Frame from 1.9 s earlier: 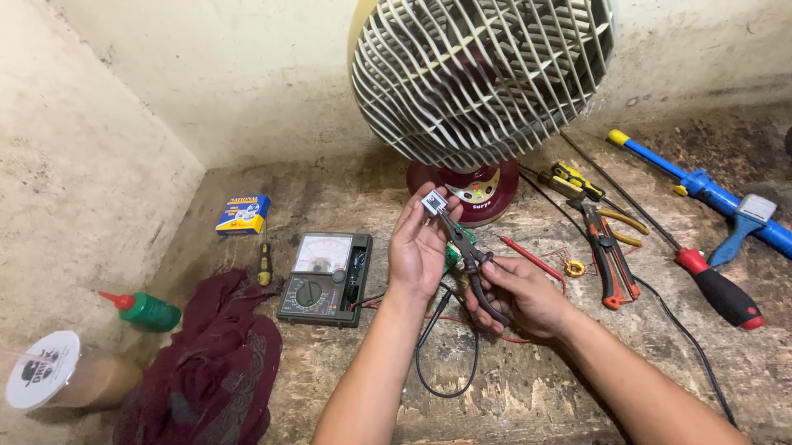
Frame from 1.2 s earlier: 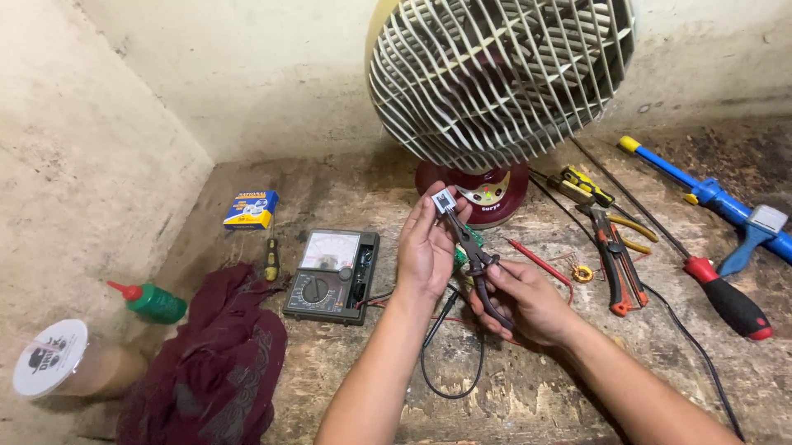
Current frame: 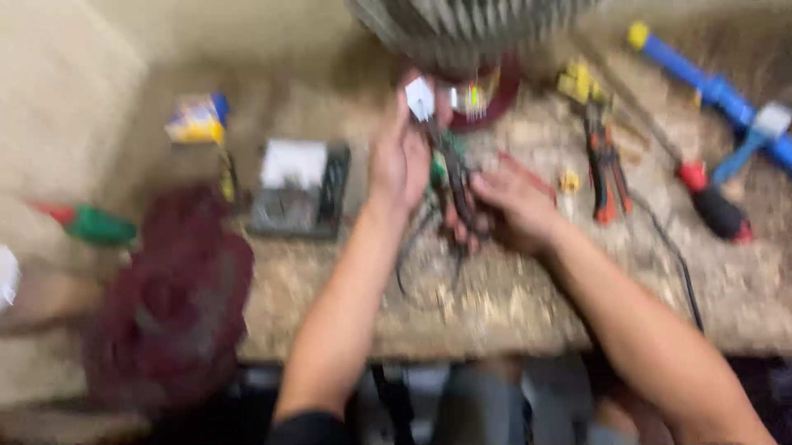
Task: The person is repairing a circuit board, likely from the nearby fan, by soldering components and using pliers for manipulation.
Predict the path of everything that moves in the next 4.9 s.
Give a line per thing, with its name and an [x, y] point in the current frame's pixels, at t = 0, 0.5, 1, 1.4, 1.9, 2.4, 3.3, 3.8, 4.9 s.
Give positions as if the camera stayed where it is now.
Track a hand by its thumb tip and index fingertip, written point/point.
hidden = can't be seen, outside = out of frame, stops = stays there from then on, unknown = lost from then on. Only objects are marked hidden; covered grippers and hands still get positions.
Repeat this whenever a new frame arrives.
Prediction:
dark-handled needle-nose pliers: [457, 176] [468, 192] [478, 181] [476, 179] [469, 181] [469, 179] stops
left hand: [401, 96]/[415, 75] [393, 108]/[404, 93] [410, 120]/[409, 99] [419, 117]/[419, 92] [416, 108]/[419, 81] [421, 110]/[426, 82] stops
right hand: [473, 178]/[452, 217] [473, 194]/[467, 216] [484, 180]/[473, 200] [483, 179]/[473, 205] [477, 178]/[475, 203] [481, 174]/[476, 200] stops

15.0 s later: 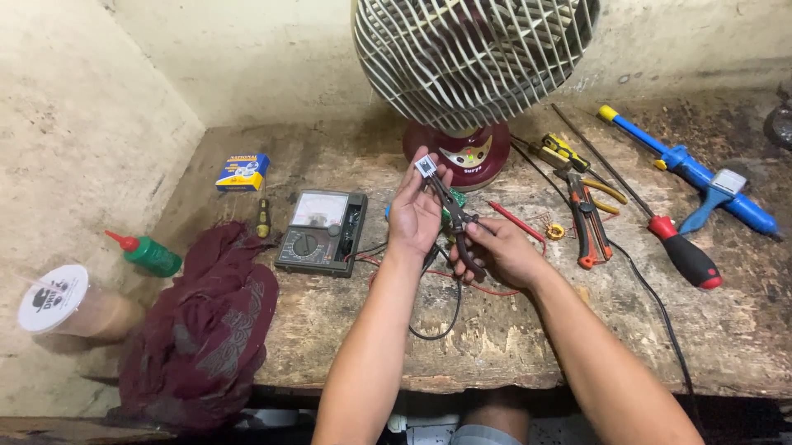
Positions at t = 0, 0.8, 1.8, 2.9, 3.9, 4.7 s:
dark-handled needle-nose pliers: [460, 222] [475, 212] [544, 178] stops
small silver heatsink with black chip: [426, 167] [400, 160] [505, 203] [496, 199] stops
small green circuit board: [449, 209] [449, 209] [444, 198] [486, 203] [501, 198] [496, 201]
left hand: [418, 172]/[421, 149] [393, 167]/[392, 147] [465, 188]/[451, 176] [464, 184]/[478, 177] [476, 195]/[494, 179] [470, 199]/[485, 182]
right hand: [462, 223]/[463, 242] [485, 213]/[481, 221] [520, 200]/[514, 188] [497, 208]/[505, 196] [494, 211]/[507, 200] [493, 216]/[505, 203]

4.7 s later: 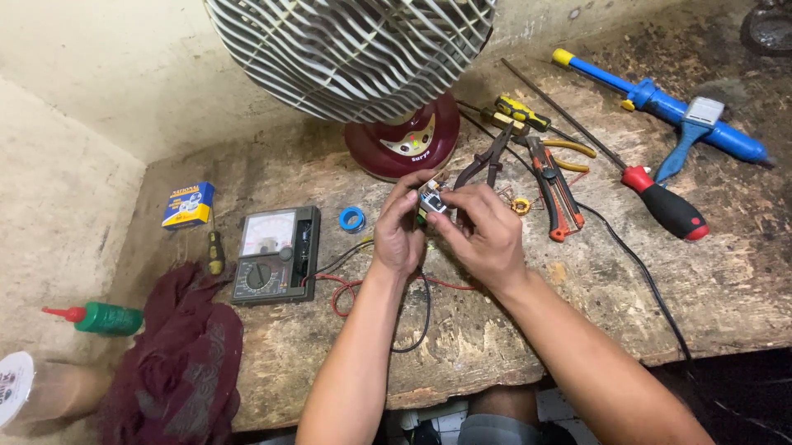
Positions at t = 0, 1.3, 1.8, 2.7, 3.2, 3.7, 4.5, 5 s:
small green circuit board: [428, 201] [433, 202] [428, 204] [429, 205] [441, 204] [449, 202] [454, 197] [455, 198]
left hand: [412, 196]/[427, 172] [418, 199]/[437, 176] [411, 198]/[429, 179] [414, 196]/[432, 176] [418, 200]/[439, 182] [429, 211]/[447, 179] [430, 213]/[442, 172] [433, 218]/[443, 178]
right hand: [432, 215]/[442, 199] [431, 220]/[435, 209] [428, 220]/[431, 205] [432, 215]/[445, 200] [438, 220]/[457, 168] [442, 222]/[467, 177] [446, 217]/[469, 170] [451, 219]/[474, 177]

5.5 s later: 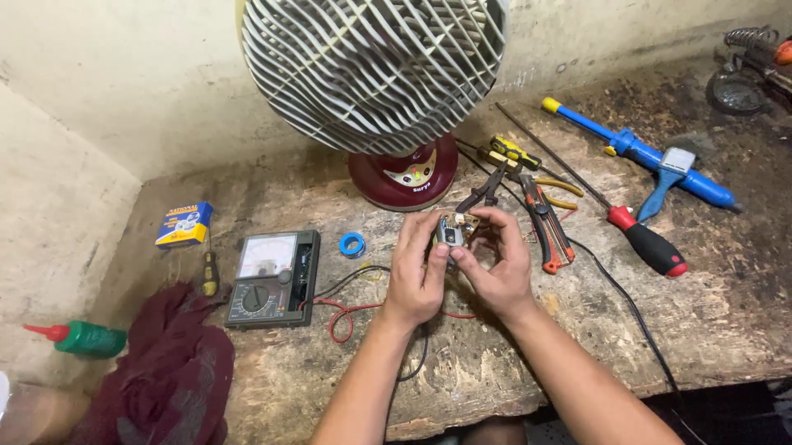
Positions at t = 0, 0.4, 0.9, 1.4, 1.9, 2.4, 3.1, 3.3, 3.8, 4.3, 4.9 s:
small silver heatsink with black chip: [450, 236] [451, 240] [449, 249] [452, 244] [451, 242] [452, 240] [462, 220] [463, 220] [465, 220] [466, 220] [469, 210]
small green circuit board: [457, 230] [454, 234] [458, 241] [458, 238] [457, 237] [452, 235] [438, 226] [436, 224] [442, 230] [430, 227] [426, 221]
left hand: [442, 248]/[447, 214] [445, 251]/[449, 211] [439, 264]/[450, 217] [445, 259]/[452, 217] [449, 255]/[451, 217] [448, 249]/[451, 212] [459, 237]/[443, 200] [459, 240]/[419, 192] [460, 244]/[445, 211] [434, 234]/[431, 203] [398, 221]/[419, 203]
right hand: [454, 248]/[475, 212] [457, 250]/[473, 213] [456, 263]/[480, 225] [454, 259]/[476, 219] [456, 255]/[477, 214] [459, 250]/[476, 207] [467, 220]/[465, 206] [467, 221]/[469, 209] [475, 223]/[474, 209] [476, 217]/[477, 208] [491, 211]/[484, 206]

